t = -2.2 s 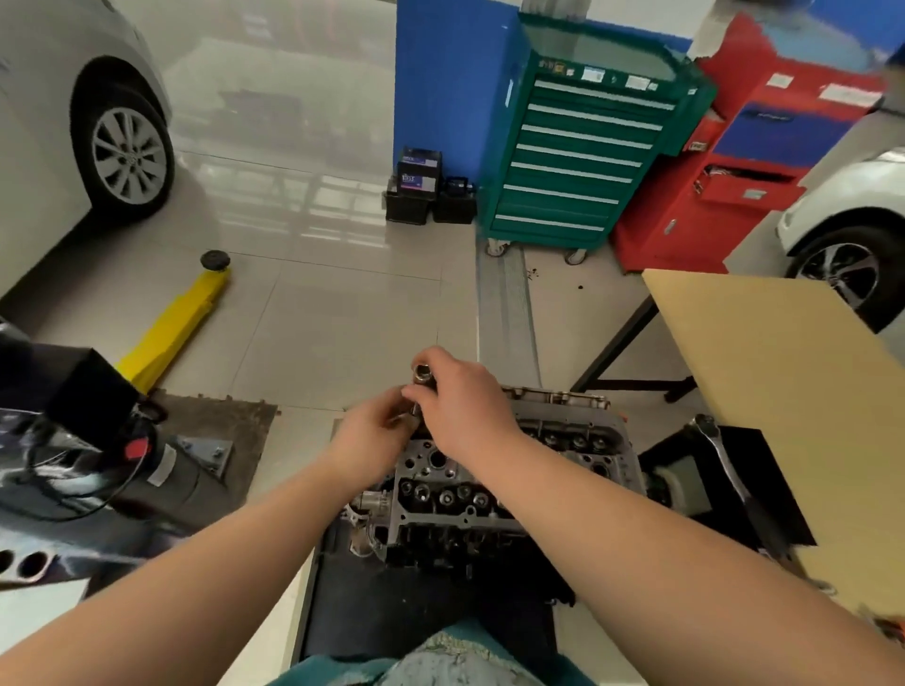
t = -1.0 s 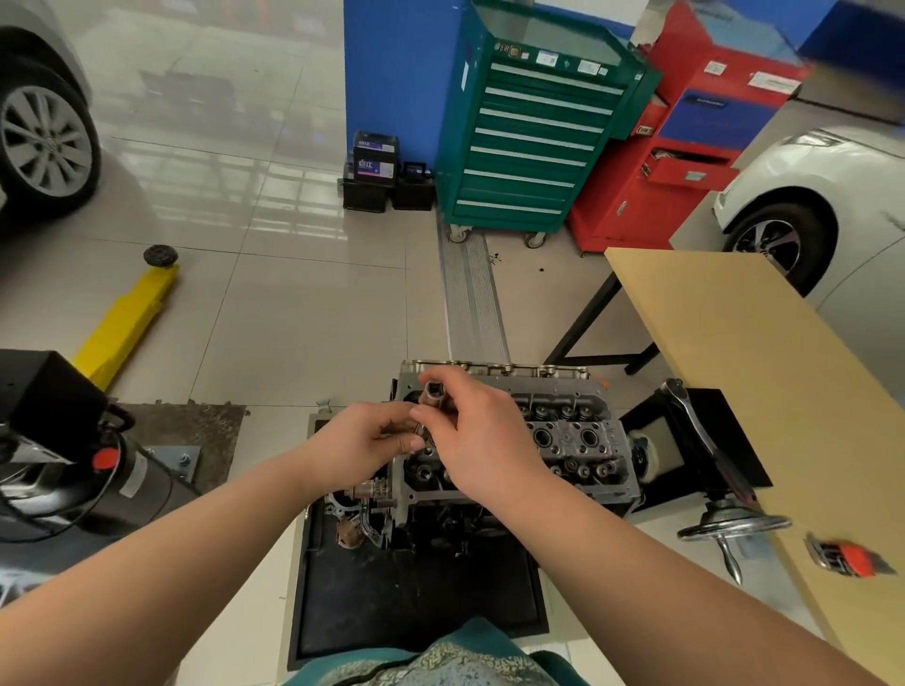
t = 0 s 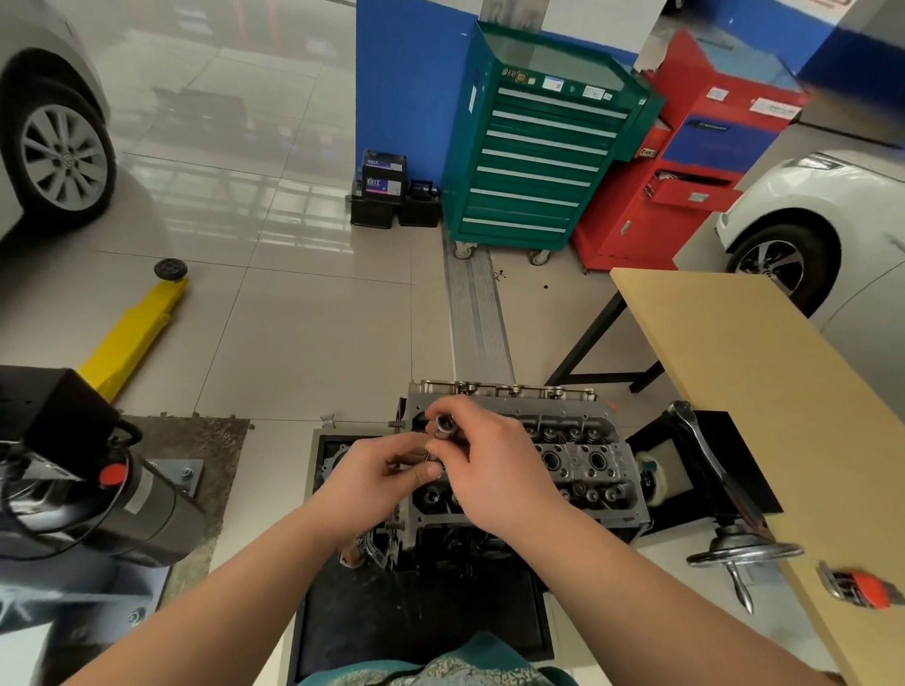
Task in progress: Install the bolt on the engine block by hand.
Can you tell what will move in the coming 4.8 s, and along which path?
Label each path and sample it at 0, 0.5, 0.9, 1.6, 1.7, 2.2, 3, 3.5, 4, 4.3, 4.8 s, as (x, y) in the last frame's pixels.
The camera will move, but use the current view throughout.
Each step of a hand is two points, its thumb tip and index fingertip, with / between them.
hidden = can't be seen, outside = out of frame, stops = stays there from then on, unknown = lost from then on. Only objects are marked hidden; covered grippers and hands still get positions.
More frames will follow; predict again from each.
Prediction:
chrome socket extension bar: (441, 433) (435, 433) (436, 439) (446, 444) (442, 445) (435, 453) (439, 452) (451, 444) stops
left hand: (439, 461)/(450, 446) (431, 462)/(439, 463) (432, 464)/(432, 470) (447, 471)/(450, 456) (433, 466)/(442, 460) (446, 465)/(454, 458) (448, 464)/(450, 464) (450, 472)/(462, 443) (448, 468)/(456, 460) (455, 471)/(452, 464) (448, 470)/(448, 472)
right hand: (430, 441)/(426, 416) (413, 448)/(417, 400) (412, 449)/(424, 409) (412, 443)/(453, 425) (411, 458)/(430, 411) (439, 461)/(422, 431) (439, 466)/(424, 432) (431, 448)/(447, 433) (417, 449)/(454, 427) (423, 447)/(454, 439) (413, 460)/(443, 421)

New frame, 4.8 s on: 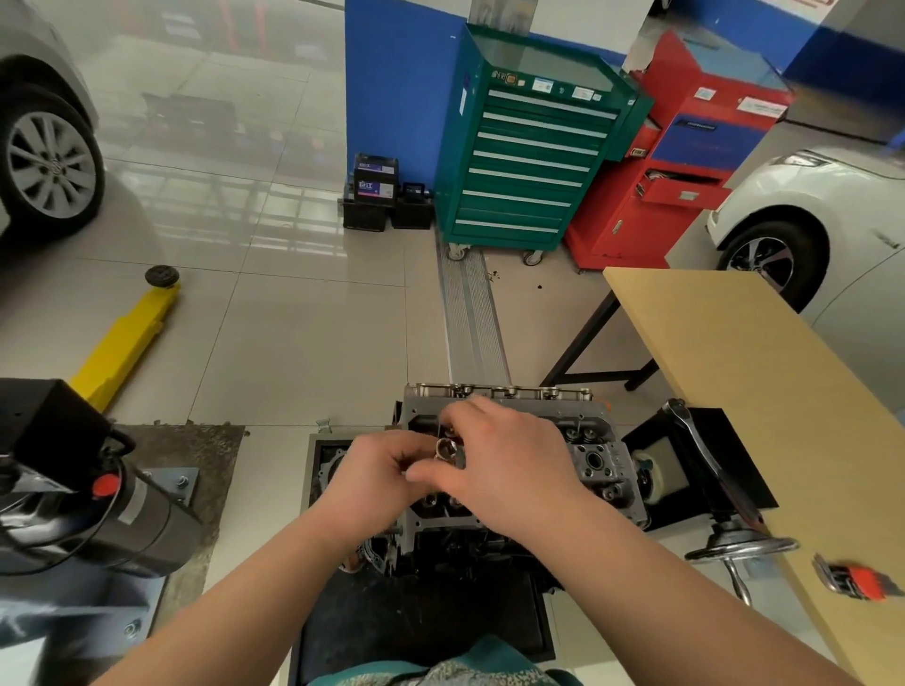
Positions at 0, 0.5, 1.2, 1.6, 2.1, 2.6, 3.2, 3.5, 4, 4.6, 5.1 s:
left hand: (445, 474)/(444, 476) (437, 471)/(448, 444) (433, 467)/(440, 462) (438, 470)/(445, 455) (442, 476)/(452, 446) (433, 471)/(443, 458) (449, 479)/(455, 466) (434, 470)/(427, 476) (439, 473)/(447, 457) (446, 485)/(445, 476) (432, 477)/(445, 456)
right hand: (409, 465)/(439, 425) (428, 475)/(420, 437) (422, 467)/(425, 415) (434, 473)/(424, 437) (424, 454)/(452, 438) (414, 462)/(427, 431) (435, 463)/(435, 438) (425, 473)/(422, 431) (448, 454)/(435, 433) (417, 458)/(451, 440) (418, 457)/(444, 445)

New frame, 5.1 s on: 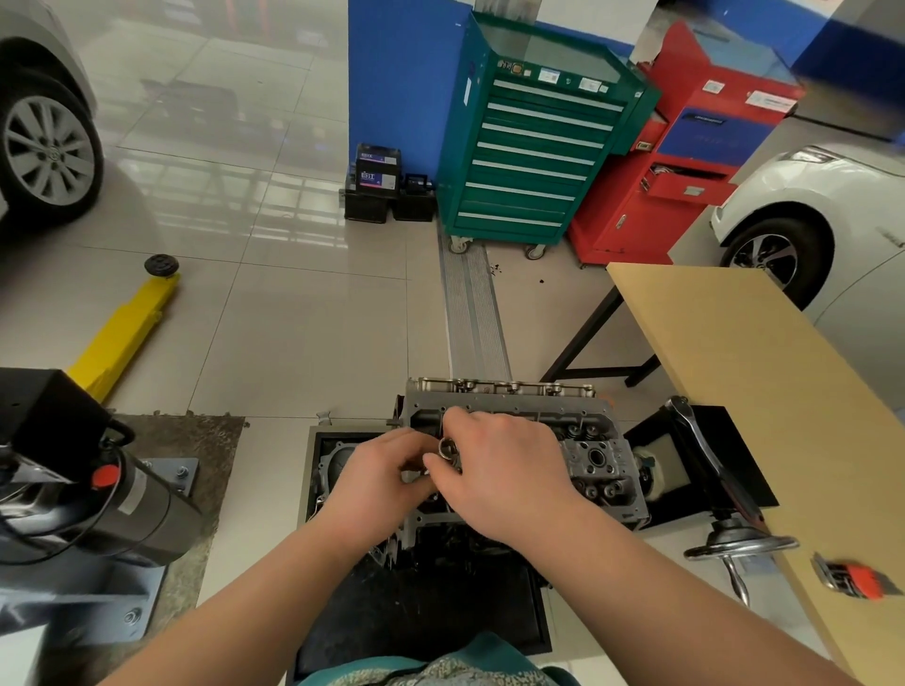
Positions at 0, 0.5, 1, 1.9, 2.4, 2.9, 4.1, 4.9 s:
chrome socket extension bar: (445, 451) (437, 452) (434, 447) (541, 445) (522, 451) (526, 449) stops
left hand: (435, 473)/(449, 452) (439, 465)/(434, 468) (436, 473)/(447, 476) (439, 489)/(402, 459) (418, 481)/(406, 458) (422, 458)/(416, 430) (507, 467)/(523, 474) (528, 453)/(540, 436)
right hand: (422, 453)/(448, 441) (432, 449)/(436, 432) (423, 441)/(432, 429) (551, 430)/(537, 407) (538, 441)/(517, 421) (545, 448)/(519, 423) (520, 458)/(504, 422) (526, 448)/(517, 422)

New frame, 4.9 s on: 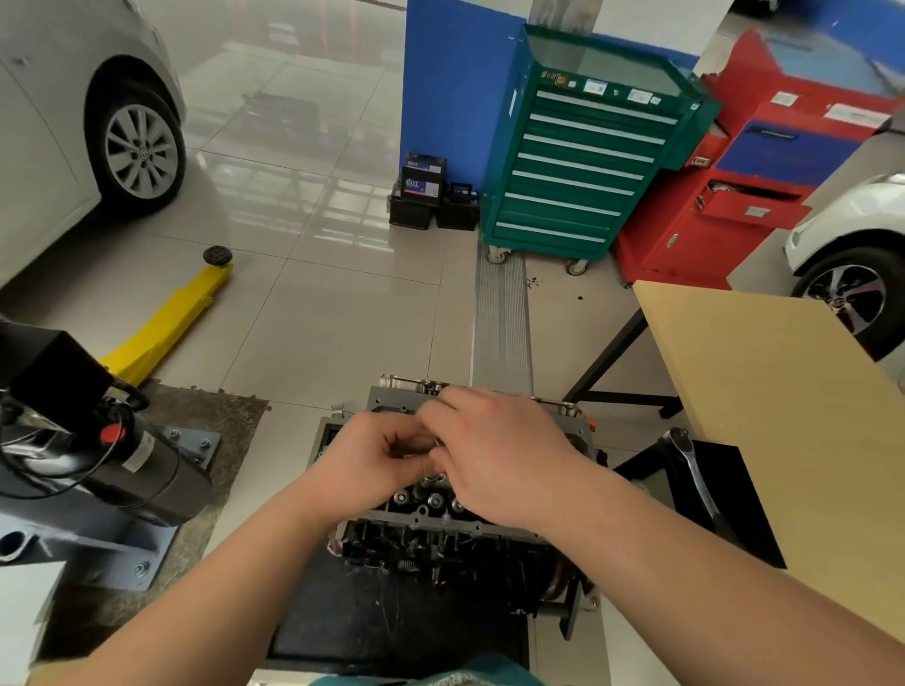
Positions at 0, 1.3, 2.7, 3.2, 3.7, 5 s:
left hand: (444, 458)/(457, 441) (453, 479)/(449, 466) (447, 474)/(446, 458) (436, 474)/(443, 468) (442, 474)/(451, 450) (437, 471)/(437, 460)
right hand: (428, 449)/(427, 423) (412, 451)/(455, 436) (421, 444)/(438, 423) (403, 468)/(436, 446) (430, 467)/(427, 438) (406, 459)/(428, 431)

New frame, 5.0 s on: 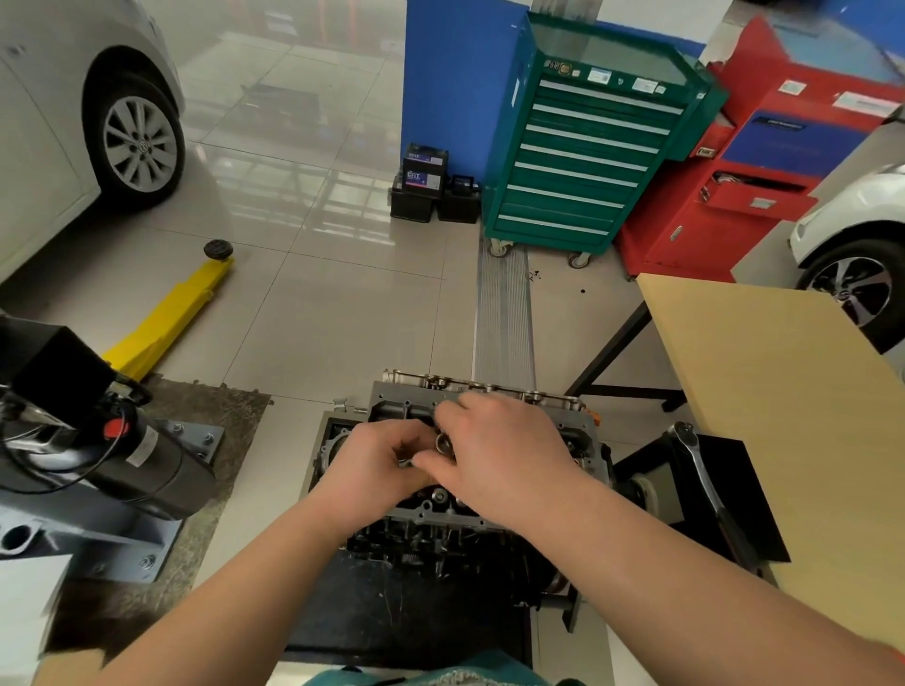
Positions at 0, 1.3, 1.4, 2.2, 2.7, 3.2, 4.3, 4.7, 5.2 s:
left hand: (442, 467)/(442, 456) (452, 475)/(448, 468) (450, 477)/(446, 464) (435, 474)/(447, 464) (433, 470)/(446, 478) (434, 476)/(445, 468) (445, 475)/(452, 459) (432, 473)/(442, 474) (428, 471)/(442, 473)
right hand: (411, 455)/(433, 427) (445, 461)/(439, 434) (431, 450)/(443, 432) (416, 463)/(454, 439) (421, 449)/(434, 426) (415, 469)/(430, 428) (454, 456)/(441, 436) (414, 451)/(436, 427) (411, 460)/(438, 421)

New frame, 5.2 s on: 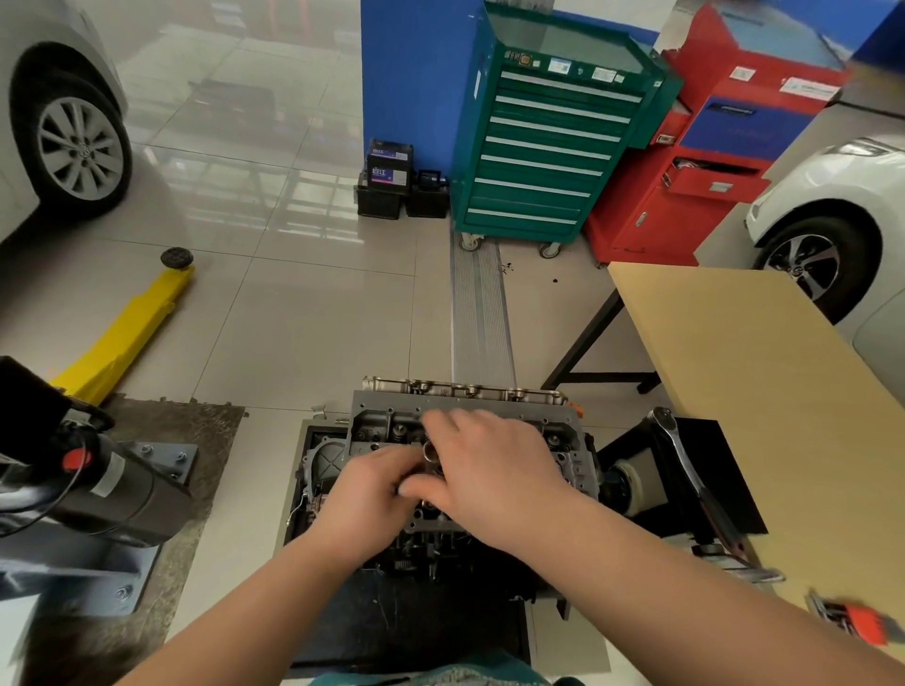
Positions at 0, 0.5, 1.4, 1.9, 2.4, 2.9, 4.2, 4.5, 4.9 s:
chrome socket extension bar: (428, 455) (426, 458) (425, 462) (523, 470) (518, 469) (498, 465) (511, 458) (513, 452) (515, 460)
left hand: (417, 481)/(432, 483) (418, 479)/(422, 483) (436, 491)/(449, 466) (447, 485)/(443, 432) (452, 513)/(435, 436) (497, 489)/(501, 454) (498, 475)/(510, 464) (509, 478)/(514, 457) (501, 483)/(509, 468)
right hand: (400, 476)/(424, 431) (405, 476)/(414, 432) (413, 456)/(420, 441) (539, 455)/(534, 429) (535, 457)/(527, 432) (512, 457)/(494, 433) (482, 473)/(506, 436) (489, 460)/(519, 436) (485, 467)/(514, 439)

